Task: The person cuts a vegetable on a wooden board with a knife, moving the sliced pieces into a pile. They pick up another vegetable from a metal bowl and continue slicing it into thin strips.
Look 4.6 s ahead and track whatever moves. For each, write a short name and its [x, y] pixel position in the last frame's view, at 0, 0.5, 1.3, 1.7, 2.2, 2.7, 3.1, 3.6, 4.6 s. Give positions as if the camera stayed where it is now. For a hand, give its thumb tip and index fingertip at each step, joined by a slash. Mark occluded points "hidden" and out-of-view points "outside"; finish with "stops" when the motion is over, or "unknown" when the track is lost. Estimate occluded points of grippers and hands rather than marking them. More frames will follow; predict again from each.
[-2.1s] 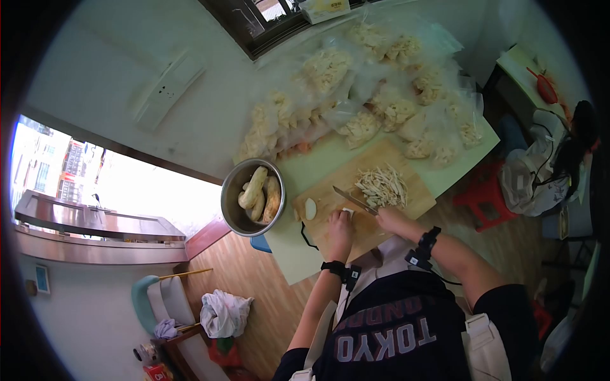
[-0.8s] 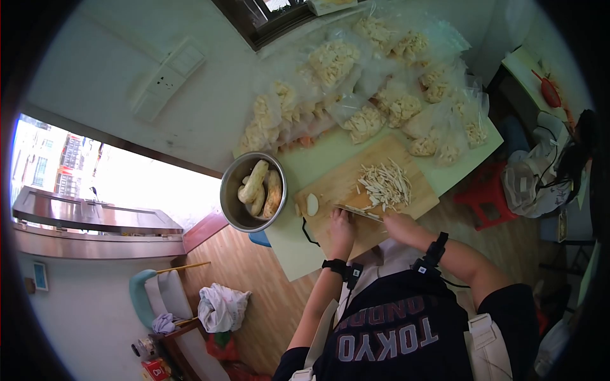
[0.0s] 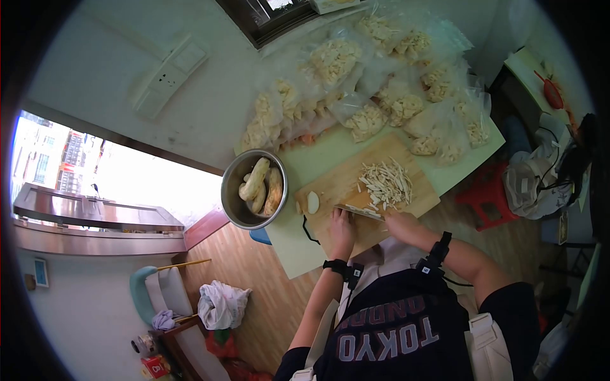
kitchen knife: [362, 212] [352, 198] [348, 205] [359, 212] [353, 198] [362, 215] [351, 202] [358, 215] [351, 213]
right hand: [391, 224]/[390, 220] [374, 215]/[378, 216] [374, 218]/[376, 218] [388, 226]/[391, 225] [378, 215]/[382, 216] [393, 227]/[392, 223] [374, 220]/[379, 221] [389, 228]/[389, 227] [379, 225]/[381, 224]

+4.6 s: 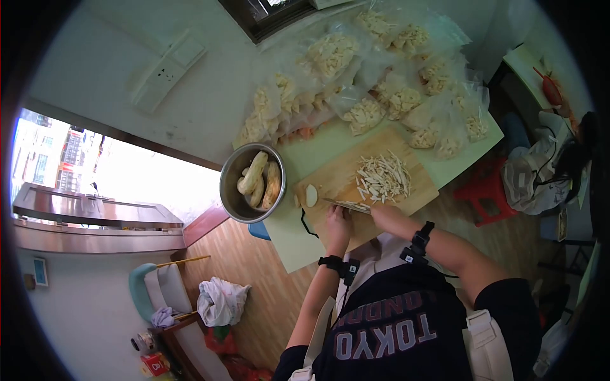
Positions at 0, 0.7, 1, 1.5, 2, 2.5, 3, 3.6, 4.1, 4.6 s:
kitchen knife: [350, 206] [354, 209] [346, 196] [353, 210] [362, 200] [345, 208] [353, 211] [347, 200] [348, 212] [345, 197]

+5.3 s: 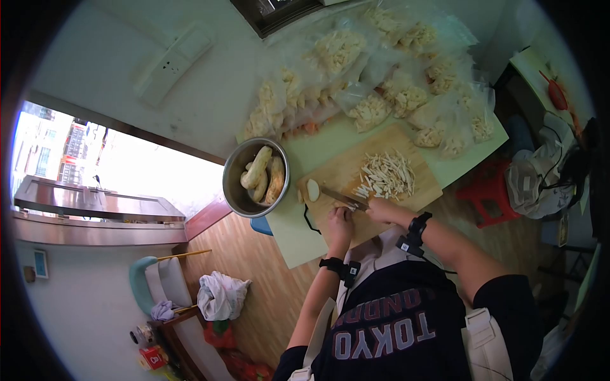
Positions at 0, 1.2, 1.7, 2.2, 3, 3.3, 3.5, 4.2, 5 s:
kitchen knife: [345, 198] [354, 210] [349, 209] [355, 203] [381, 186] [381, 185] [377, 189] stops
white oval vegetable slice: [313, 190] [313, 190] [313, 190] [313, 190] [313, 187] [326, 184] [328, 189] [328, 190] [353, 196]
left hand: [348, 211]/[347, 210] [349, 213]/[347, 212] [348, 214]/[347, 211] [335, 206]/[333, 203] [315, 194]/[312, 192] [323, 194]/[320, 194] [328, 195]/[325, 196] [321, 191]/[316, 191] [348, 199]/[343, 198]
right hand: [371, 212]/[375, 212] [378, 221]/[383, 222] [379, 220]/[380, 219] [382, 216]/[388, 216] [397, 206]/[405, 212] stops

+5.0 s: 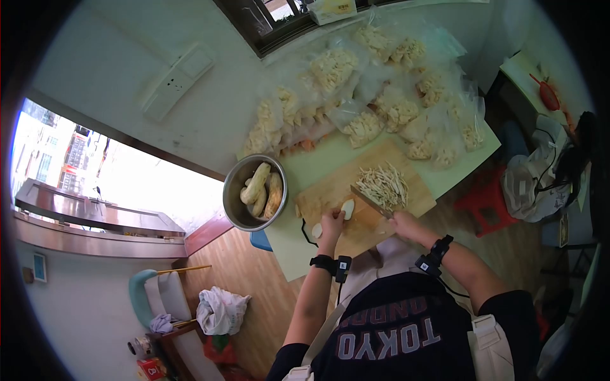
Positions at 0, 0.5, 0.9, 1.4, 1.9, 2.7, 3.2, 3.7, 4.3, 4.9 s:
kitchen knife: [371, 202] [359, 208] [353, 195] [354, 205] [358, 207] [360, 209] [352, 205] [355, 209] [356, 202] [350, 206]
left hand: [344, 213]/[339, 211] [348, 208]/[346, 201] [349, 208]/[349, 205] [348, 210]/[347, 203] [348, 211]/[347, 205] stops
right hand: [391, 220]/[397, 223] [386, 226]/[386, 223] [377, 212]/[381, 215] [379, 219]/[380, 218] [386, 220]/[385, 213] [388, 221]/[389, 217] [378, 217]/[380, 216] [386, 222]/[386, 218] [379, 217]/[380, 216] [379, 217]/[379, 216]

